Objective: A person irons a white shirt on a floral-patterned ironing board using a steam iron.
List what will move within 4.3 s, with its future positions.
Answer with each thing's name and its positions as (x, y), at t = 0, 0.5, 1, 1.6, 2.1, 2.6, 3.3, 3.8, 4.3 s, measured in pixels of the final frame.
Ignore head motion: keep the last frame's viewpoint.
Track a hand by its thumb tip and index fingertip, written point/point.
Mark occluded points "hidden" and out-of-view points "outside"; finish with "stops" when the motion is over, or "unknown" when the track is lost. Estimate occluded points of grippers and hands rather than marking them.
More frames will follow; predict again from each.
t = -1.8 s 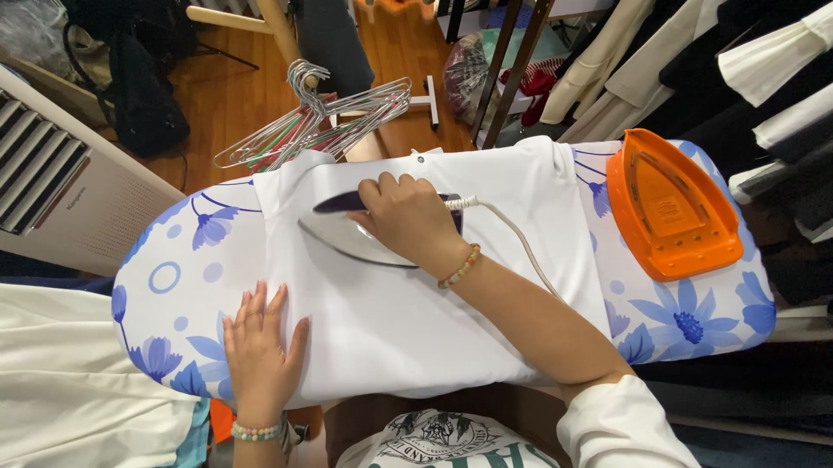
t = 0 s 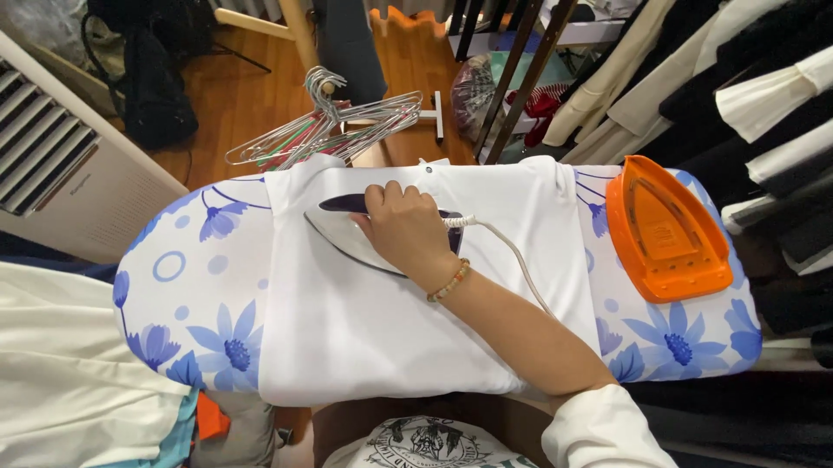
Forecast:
white and purple steam iron: (384, 234) (364, 242) (358, 236) (354, 235) (353, 232) (350, 238) (344, 259) (344, 264) (347, 270)
right hand: (356, 215)/(380, 199) (341, 230)/(363, 206) (333, 221)/(357, 202) (325, 222)/(347, 202) (318, 219)/(345, 202) (315, 227)/(343, 210) (317, 256)/(340, 227) (317, 261)/(343, 233) (318, 271)/(345, 242)

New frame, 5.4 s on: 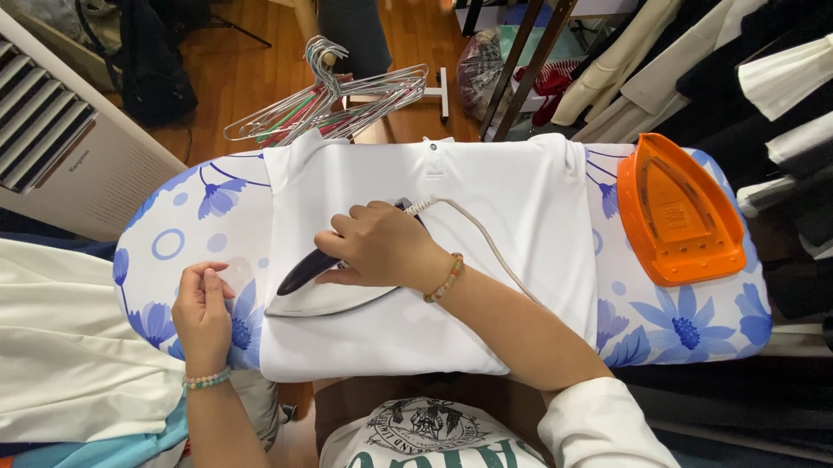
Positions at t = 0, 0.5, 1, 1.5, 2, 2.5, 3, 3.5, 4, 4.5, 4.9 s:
white and purple steam iron: (346, 266) (343, 270) (343, 277) (343, 283) (350, 310) (384, 237) (397, 231) (400, 240) (397, 250) (397, 269) (398, 275)
left hand: (208, 271)/(227, 269) (204, 271)/(223, 268) (199, 271)/(221, 269) (196, 273)/(215, 271) (257, 279)/(244, 251) (285, 285)/(264, 251) (279, 282)/(262, 253) (273, 281)/(262, 256) stops
right hand: (318, 276)/(340, 241) (312, 283)/(333, 246) (308, 295)/(331, 257) (308, 300)/(330, 262) (331, 339)/(340, 293) (370, 243)/(399, 208) (375, 228)/(406, 198) (373, 234)/(408, 211) (370, 250)/(404, 226) (374, 275)/(407, 249) (372, 280)/(405, 255)

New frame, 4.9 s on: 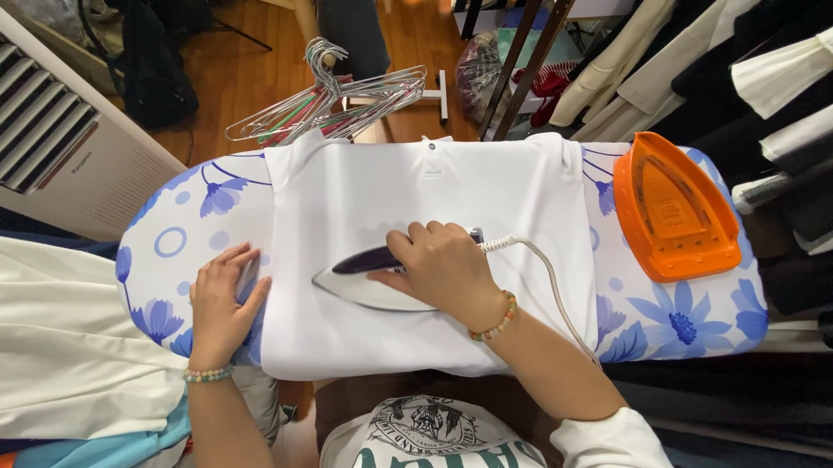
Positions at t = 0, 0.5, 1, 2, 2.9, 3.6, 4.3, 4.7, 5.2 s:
white and purple steam iron: (398, 270) (396, 283) (400, 288) (411, 300) (415, 302) (430, 309) (474, 298) (497, 290) (507, 283)
left hand: (273, 276)/(260, 253) (273, 274)/(260, 252) (273, 275)/(259, 253) (273, 274)/(259, 252) (273, 275)/(259, 253) (336, 283)/(333, 246) (356, 286)/(336, 244) stops
right hand: (372, 275)/(405, 251) (373, 290)/(404, 262) (373, 294)/(409, 272) (383, 308)/(418, 285) (391, 315)/(423, 288) (413, 329)/(440, 295) (455, 313)/(488, 290) (478, 296)/(514, 280) (489, 286)/(527, 273)

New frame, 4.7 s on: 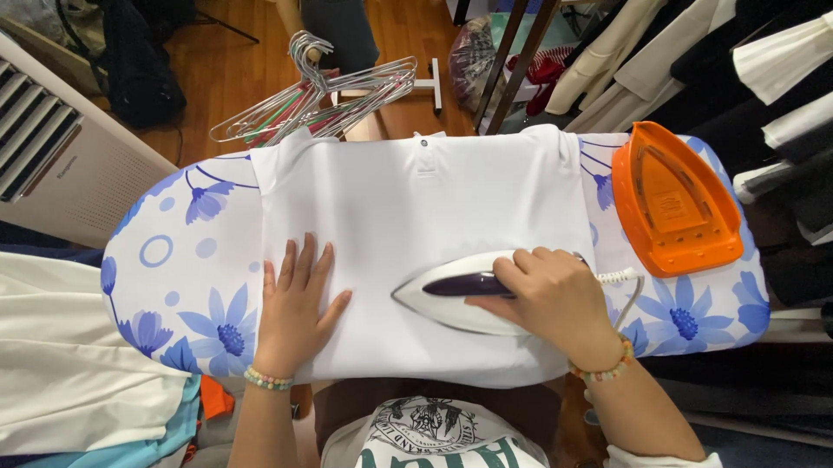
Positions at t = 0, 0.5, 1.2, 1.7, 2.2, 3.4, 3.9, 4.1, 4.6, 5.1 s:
white and purple steam iron: (492, 291) (502, 283) (499, 291) (510, 298) (524, 290) (551, 293) (563, 306) (573, 301) (586, 308) (590, 319)
right hand: (472, 297)/(509, 280) (483, 287)/(522, 272) (481, 308)/(523, 282) (513, 273)/(541, 289) (537, 260)/(556, 280) (577, 261)/(585, 285) (598, 279)/(596, 292) (609, 270)/(607, 284) (626, 280)/(624, 294) (633, 294)/(629, 310)

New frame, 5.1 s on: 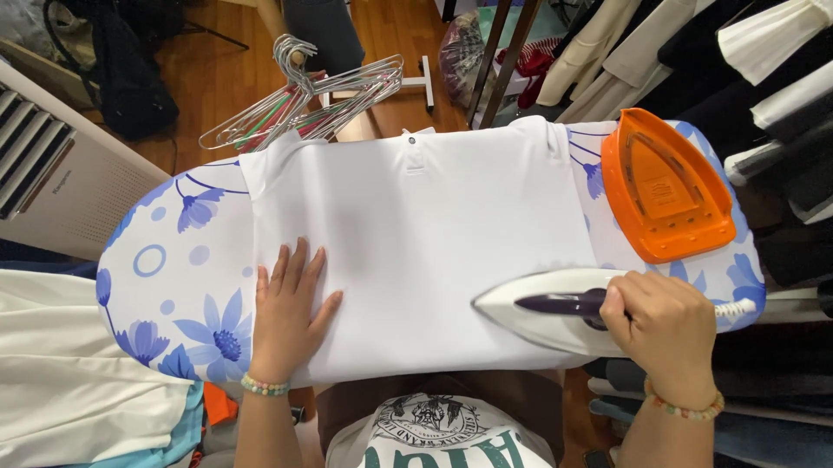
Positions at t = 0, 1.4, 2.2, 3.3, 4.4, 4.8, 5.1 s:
white and purple steam iron: (579, 311) (587, 316) (706, 196) (698, 189) stops
left hand: (339, 295)/(320, 251) (338, 295)/(321, 251) (342, 293)/(323, 248) (283, 342)/(269, 331) (277, 265)/(270, 254) (281, 325)/(274, 303) (278, 291)/(277, 271)
right hand: (621, 284)/(618, 299) (631, 289)/(626, 301) (712, 156)/(757, 170) (587, 308)/(616, 326) (574, 207)/(585, 209) (591, 289)/(598, 288) (586, 259)/(592, 263)

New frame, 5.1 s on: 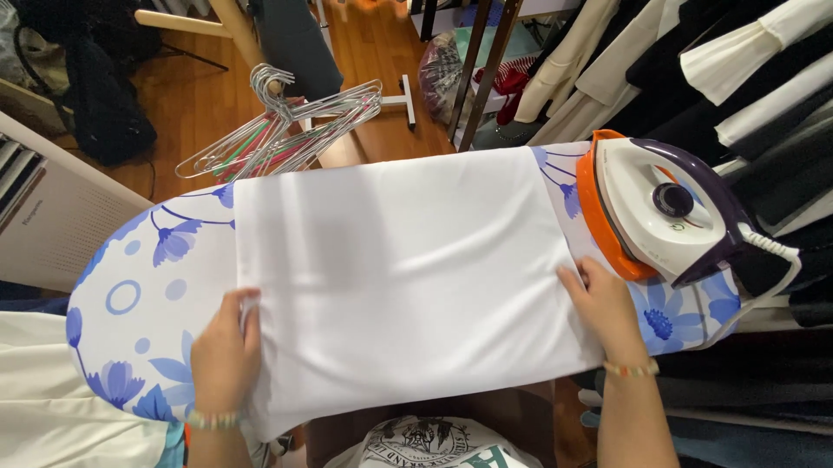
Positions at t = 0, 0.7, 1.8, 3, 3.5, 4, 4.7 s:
white and purple steam iron: (665, 205) (665, 205) (665, 205) (635, 189) (478, 215) (484, 212) (466, 231)
white shirt: (410, 279) (402, 273) (398, 272) (386, 270) stops
left hand: (254, 317)/(253, 296) (239, 332)/(225, 318) (395, 336)/(380, 285) (406, 346)/(387, 291) (403, 346)/(382, 288) (300, 332)/(277, 289) (280, 333)/(252, 294)
right hand: (563, 274)/(569, 278) (563, 281)/(575, 289) (578, 319)/(593, 331) (641, 161)/(676, 149) (456, 194)/(500, 184) (456, 188)/(510, 190) (442, 223)/(491, 203)

